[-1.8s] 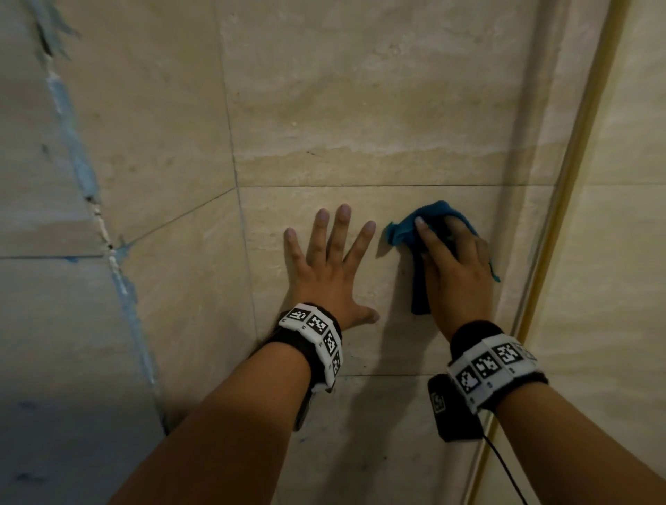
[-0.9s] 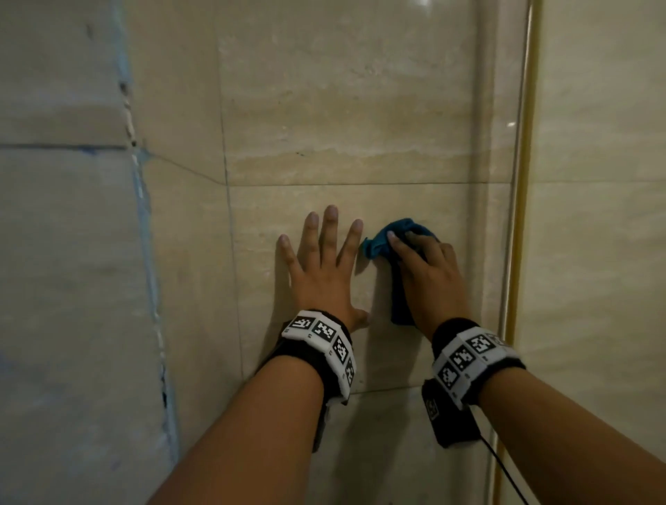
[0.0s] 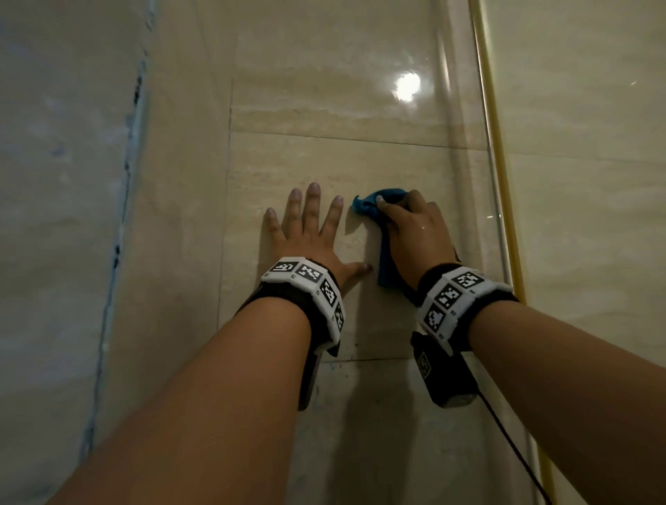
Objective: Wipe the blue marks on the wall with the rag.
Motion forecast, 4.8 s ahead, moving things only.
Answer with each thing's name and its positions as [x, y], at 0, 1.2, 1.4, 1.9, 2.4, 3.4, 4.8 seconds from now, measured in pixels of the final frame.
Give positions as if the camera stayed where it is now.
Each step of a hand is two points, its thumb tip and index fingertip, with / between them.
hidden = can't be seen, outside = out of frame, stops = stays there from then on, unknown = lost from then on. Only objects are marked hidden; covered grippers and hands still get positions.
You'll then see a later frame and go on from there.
blue rag: [383, 221] [416, 254] [416, 251] [419, 239] [413, 240] [413, 281] [432, 308]
left hand: [368, 261]/[336, 192] [376, 320]/[328, 246] [373, 318]/[328, 247] [363, 310]/[327, 246] [364, 310]/[328, 246] [365, 313]/[328, 248] [359, 376]/[323, 305]
right hand: [392, 216]/[381, 194] [423, 253]/[416, 221] [417, 246]/[423, 221] [427, 236]/[417, 207] [422, 239]/[412, 208] [416, 286]/[414, 248] [440, 310]/[427, 269]

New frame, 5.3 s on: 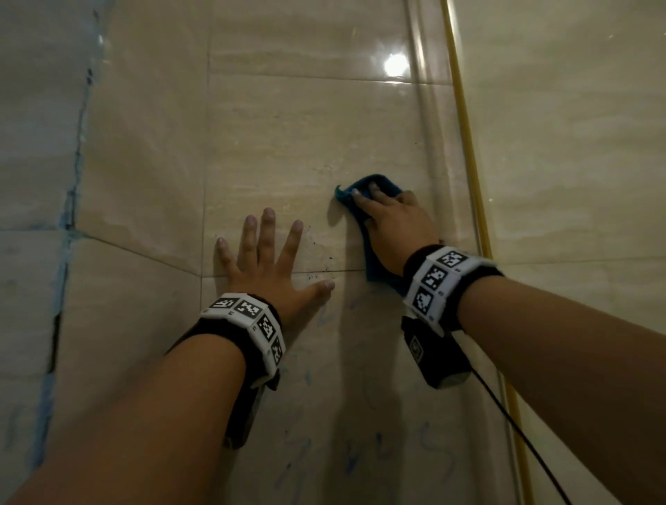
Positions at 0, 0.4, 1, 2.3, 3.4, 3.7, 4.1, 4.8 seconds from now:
blue rag: [363, 214] [347, 210] [326, 224] [392, 236] [361, 225] [359, 222] [348, 251] [333, 257]
right hand: [370, 215]/[353, 183] [357, 211]/[335, 181] [340, 226]/[306, 200] [399, 236]/[394, 203] [366, 214]/[355, 190] [368, 213]/[349, 191] [353, 245]/[328, 230] [330, 251]/[304, 232]

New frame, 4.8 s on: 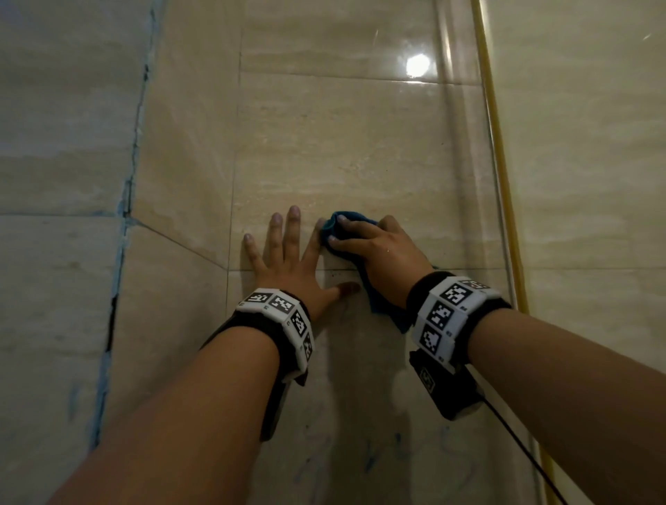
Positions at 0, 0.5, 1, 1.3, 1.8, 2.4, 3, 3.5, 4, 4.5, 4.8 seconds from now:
blue rag: [356, 256] [370, 271] [382, 284] [402, 244] [410, 259] [426, 274] [410, 290] [406, 313] [403, 312] [419, 338] [423, 323]
left hand: [355, 280]/[318, 216] [355, 286]/[324, 218] [360, 339]/[319, 253] [360, 340]/[320, 253] [362, 339]/[318, 253] [362, 338]/[317, 254] [360, 340]/[318, 253] [360, 339]/[317, 253] [360, 339]/[319, 253] [364, 349]/[327, 267] [360, 371]/[319, 290]
right hand: [354, 250]/[328, 230] [371, 292]/[349, 275] [380, 282]/[354, 264] [415, 238]/[384, 218] [422, 257]/[398, 227] [437, 272]/[427, 238] [420, 295]/[401, 267] [410, 311]/[394, 285] [409, 315]/[392, 288] [430, 349]/[409, 315] [443, 318]/[417, 280]

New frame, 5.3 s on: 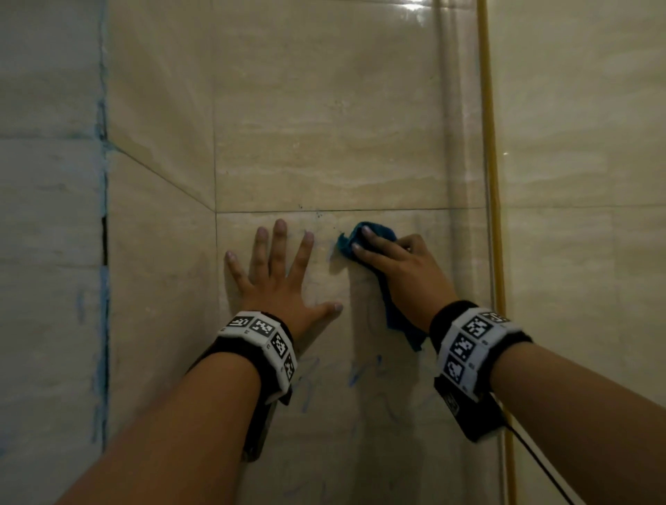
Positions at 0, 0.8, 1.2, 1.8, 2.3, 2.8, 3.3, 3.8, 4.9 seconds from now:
blue rag: [378, 269] [384, 248] [418, 227] [406, 250] [397, 276] [399, 282] [386, 276] [392, 291] [399, 328]
left hand: [344, 300]/[304, 229] [346, 301]/[306, 228] [343, 301]/[306, 229] [346, 300]/[304, 230] [343, 300]/[306, 230] [345, 300]/[306, 230] [361, 341]/[334, 270] stops
right hand: [388, 276]/[360, 253] [389, 246]/[363, 226] [434, 226]/[406, 198] [420, 244]/[398, 213] [400, 275]/[377, 253] [406, 287]/[383, 252] [392, 269]/[367, 237] [394, 281]/[368, 256] [403, 330]/[373, 304]

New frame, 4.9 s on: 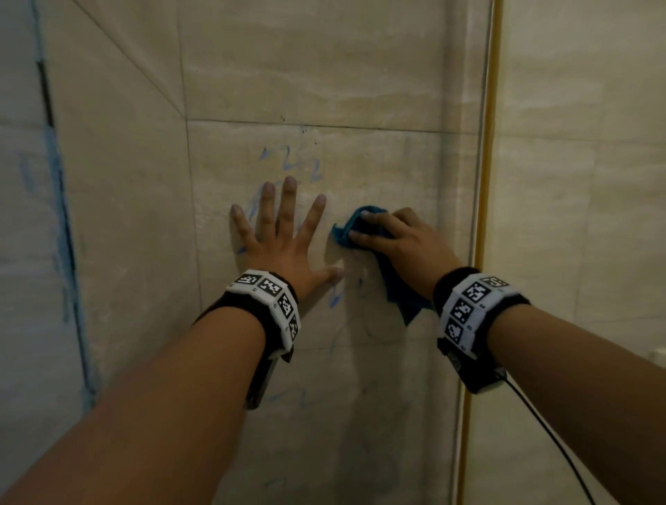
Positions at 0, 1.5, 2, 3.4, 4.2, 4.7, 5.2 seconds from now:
blue rag: [381, 255] [408, 231] [412, 245] [369, 268] [364, 286] [358, 257] [360, 293]
left hand: [347, 266]/[316, 190] [346, 266]/[316, 190] [347, 266]/[316, 190] [345, 266]/[315, 190] [340, 315]/[309, 232] stops
right hand: [384, 257]/[357, 230] [425, 233]/[413, 196] [424, 252]/[415, 212] [367, 268]/[351, 239] [369, 285]/[349, 257] [368, 257]/[349, 227] [371, 289]/[345, 263]

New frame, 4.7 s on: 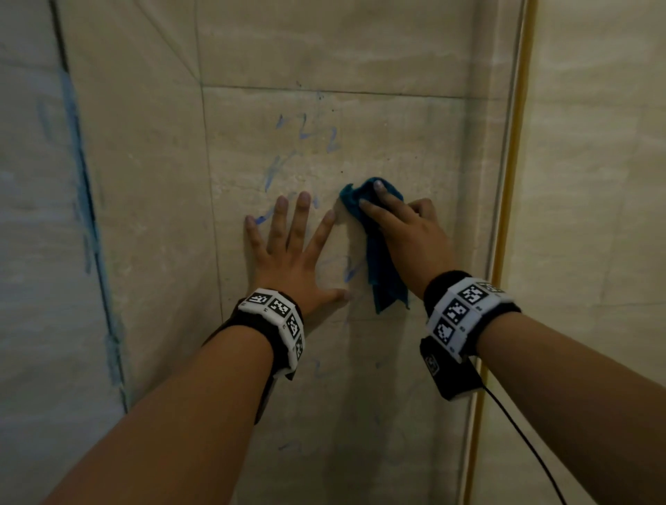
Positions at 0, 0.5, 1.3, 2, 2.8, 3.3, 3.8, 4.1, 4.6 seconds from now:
blue rag: [375, 231] [376, 268] [378, 249] [367, 256] [379, 306] [407, 254] [409, 264] [413, 292] [412, 280]
right hand: [385, 231]/[366, 199] [388, 264]/[361, 236] [391, 244]/[374, 217] [371, 249]/[354, 224] [379, 297]/[354, 280] [418, 253]/[404, 218] [425, 255]/[404, 226] [427, 305]/[415, 262] [426, 281]/[413, 245]

